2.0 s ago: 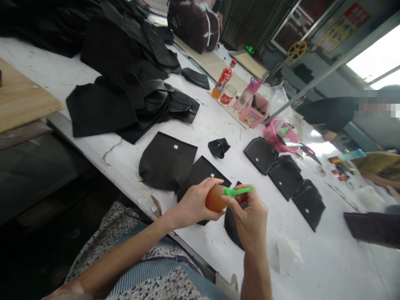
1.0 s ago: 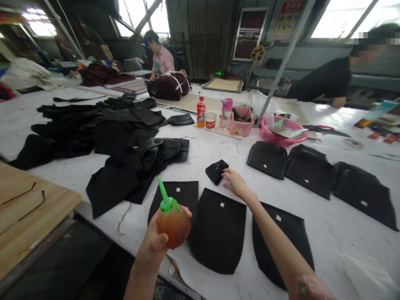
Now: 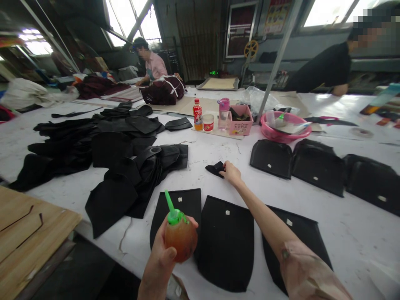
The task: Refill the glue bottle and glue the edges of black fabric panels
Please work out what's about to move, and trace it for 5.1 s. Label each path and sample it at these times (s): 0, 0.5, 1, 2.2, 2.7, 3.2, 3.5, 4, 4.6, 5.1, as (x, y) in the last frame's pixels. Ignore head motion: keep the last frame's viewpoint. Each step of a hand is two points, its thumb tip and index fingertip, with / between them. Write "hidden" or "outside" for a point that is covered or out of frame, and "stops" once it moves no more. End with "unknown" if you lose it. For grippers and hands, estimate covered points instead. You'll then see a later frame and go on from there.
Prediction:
amber glue bottle with green nozzle: (180, 236) (172, 244) (187, 247) (216, 256) (212, 257) (222, 247) (223, 246) (228, 246) (230, 248) (229, 237)
small black fabric scrap: (216, 169) (213, 174) (199, 219) (239, 254) (238, 261) (240, 231) (241, 230) (239, 226) (238, 239) (237, 253)
left hand: (173, 250)/(182, 218) (156, 252)/(181, 220) (180, 258)/(193, 224) (229, 266)/(218, 240) (229, 270)/(215, 241) (232, 262)/(213, 232) (237, 267)/(214, 235) (240, 268)/(221, 237) (249, 270)/(230, 233) (240, 252)/(221, 224)
right hand: (220, 170)/(224, 167) (218, 174)/(219, 174) (209, 217)/(197, 211) (233, 249)/(233, 252) (248, 254)/(238, 255) (242, 241)/(248, 232) (242, 239)/(248, 229) (239, 246)/(248, 221) (242, 250)/(244, 230) (248, 257)/(242, 243)

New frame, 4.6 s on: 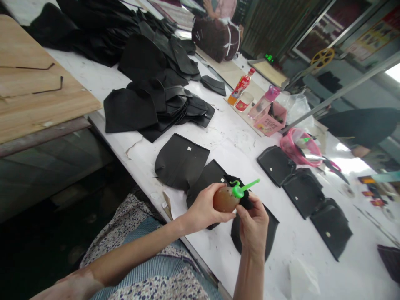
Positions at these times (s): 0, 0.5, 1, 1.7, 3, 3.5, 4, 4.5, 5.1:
amber glue bottle with green nozzle: (226, 198) (226, 193) (223, 194) (221, 194) (217, 192) (218, 193) (217, 193) (217, 194) (218, 196)
small black fabric scrap: (242, 194) (239, 201) (237, 201) (234, 201) (228, 201) (231, 203) (233, 209) (229, 204) (230, 210)
left hand: (236, 216)/(229, 190) (228, 206)/(225, 181) (228, 207)/(222, 186) (222, 204)/(220, 182) (216, 200)/(216, 179) (215, 201)/(216, 180) (224, 205)/(218, 188) (220, 205)/(219, 188) (220, 206)/(218, 190)
right hand: (237, 204)/(245, 193) (243, 208)/(241, 199) (239, 204)/(241, 200) (232, 197)/(238, 195) (227, 198)/(232, 197) (229, 198)/(232, 200) (233, 204)/(238, 209) (226, 202)/(232, 197) (228, 204)/(231, 207)

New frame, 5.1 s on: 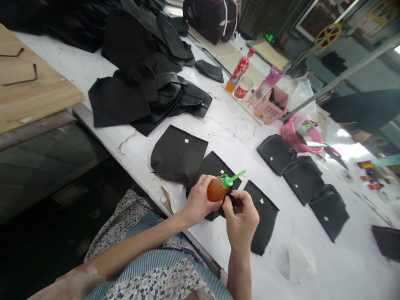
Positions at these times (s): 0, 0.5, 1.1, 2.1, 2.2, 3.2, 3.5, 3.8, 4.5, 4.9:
amber glue bottle with green nozzle: (217, 188) (218, 188) (218, 187) (220, 190) (221, 190) (223, 191) (220, 189) (220, 188) (226, 194) (243, 206)
small black fabric scrap: (230, 202) (245, 198) (233, 199) (248, 208) (248, 207) (240, 205) (236, 203) (234, 202) (270, 230) (266, 232)
left hand: (221, 198)/(218, 182) (227, 200)/(219, 182) (217, 193)/(217, 176) (229, 203)/(222, 184) (230, 203)/(223, 185) (224, 198)/(222, 179) (223, 195)/(220, 176) (221, 194)/(219, 176) (233, 205)/(228, 187) (249, 218)/(243, 197)
right hand: (228, 196)/(231, 198) (242, 199)/(248, 197) (231, 193)/(230, 194) (253, 202)/(252, 203) (252, 202)/(252, 202) (236, 197)/(237, 197) (234, 194)/(232, 197) (231, 193)/(232, 196) (282, 224)/(276, 223) (274, 229)/(271, 228)

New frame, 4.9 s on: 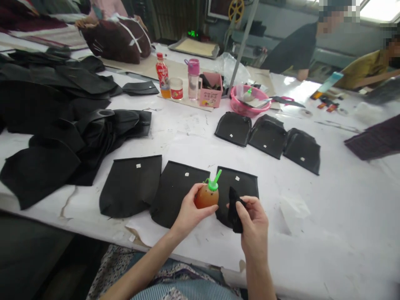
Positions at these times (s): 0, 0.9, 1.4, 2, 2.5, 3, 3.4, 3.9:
amber glue bottle with green nozzle: (208, 197) (229, 196) (229, 195) (229, 195) (230, 195) (227, 196) (230, 197) (230, 197)
small black fabric scrap: (235, 209) (255, 212) (232, 218) (236, 219) (251, 223) (239, 208) (238, 212) (240, 213)
left hand: (218, 205)/(208, 187) (228, 205)/(226, 188) (225, 219)/(228, 218) (235, 226)/(239, 220) (229, 207)/(231, 198) (226, 202)/(232, 188) (228, 203)/(233, 190) (230, 204)/(234, 191)
right hand: (238, 203)/(240, 202) (263, 216)/(263, 213) (245, 223)/(244, 219) (246, 220)/(245, 215) (250, 215)/(253, 213) (236, 197)/(240, 202) (240, 200)/(243, 206) (240, 200)/(244, 208)

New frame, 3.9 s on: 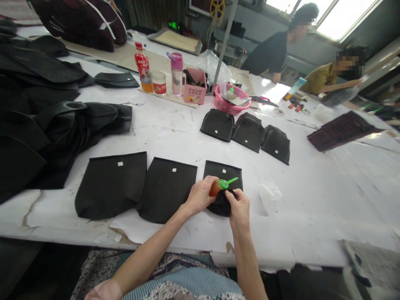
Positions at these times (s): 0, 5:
amber glue bottle with green nozzle: (216, 187) (283, 220)
left hand: (216, 195)/(219, 182) (223, 218)/(228, 217)
right hand: (225, 189)/(229, 196) (288, 224)/(279, 209)

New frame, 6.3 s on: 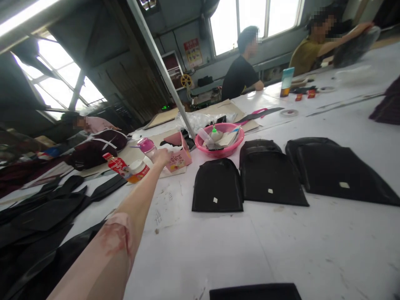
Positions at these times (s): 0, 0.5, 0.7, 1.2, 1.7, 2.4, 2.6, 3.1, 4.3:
left hand: (171, 149)/(169, 153) (172, 178)/(165, 174) (194, 291)/(197, 267) unknown

